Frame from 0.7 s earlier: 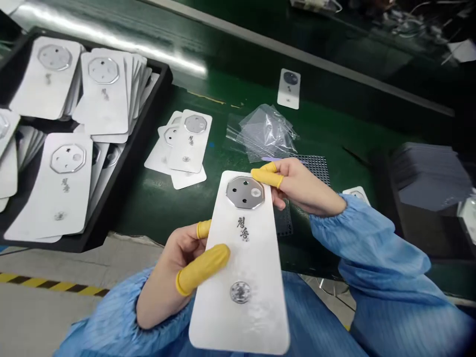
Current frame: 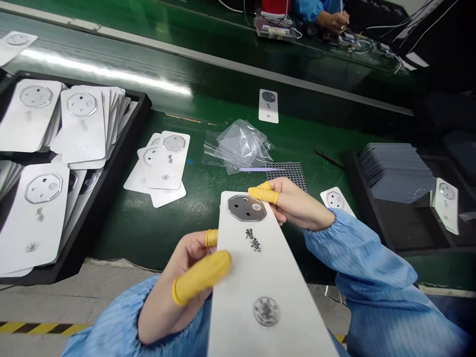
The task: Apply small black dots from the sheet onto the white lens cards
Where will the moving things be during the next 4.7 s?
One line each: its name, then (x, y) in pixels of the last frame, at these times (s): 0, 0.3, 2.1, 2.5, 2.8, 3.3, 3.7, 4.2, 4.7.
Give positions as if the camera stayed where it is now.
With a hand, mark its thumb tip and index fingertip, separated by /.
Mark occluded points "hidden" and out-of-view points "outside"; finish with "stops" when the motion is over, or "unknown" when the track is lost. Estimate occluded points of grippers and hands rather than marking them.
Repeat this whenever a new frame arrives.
white lens card: (257, 268) (246, 266) hidden (343, 219) stops
white lens card: (269, 105) (269, 105) (279, 100) (193, 194) (211, 234) (230, 243) (210, 226) (238, 245) (238, 240)
partly used black dot sheet: (253, 223) (253, 223) (253, 223) (244, 225) (246, 217) (243, 226) (246, 223) (266, 200) (266, 200)
right hand: (246, 195)/(261, 210) (253, 202)/(263, 211) (280, 99)/(279, 104) (236, 245)/(240, 217) (254, 232)/(251, 222) (250, 231)/(243, 225) (252, 218)/(246, 217) (251, 231)/(239, 221) (248, 240)/(241, 223)

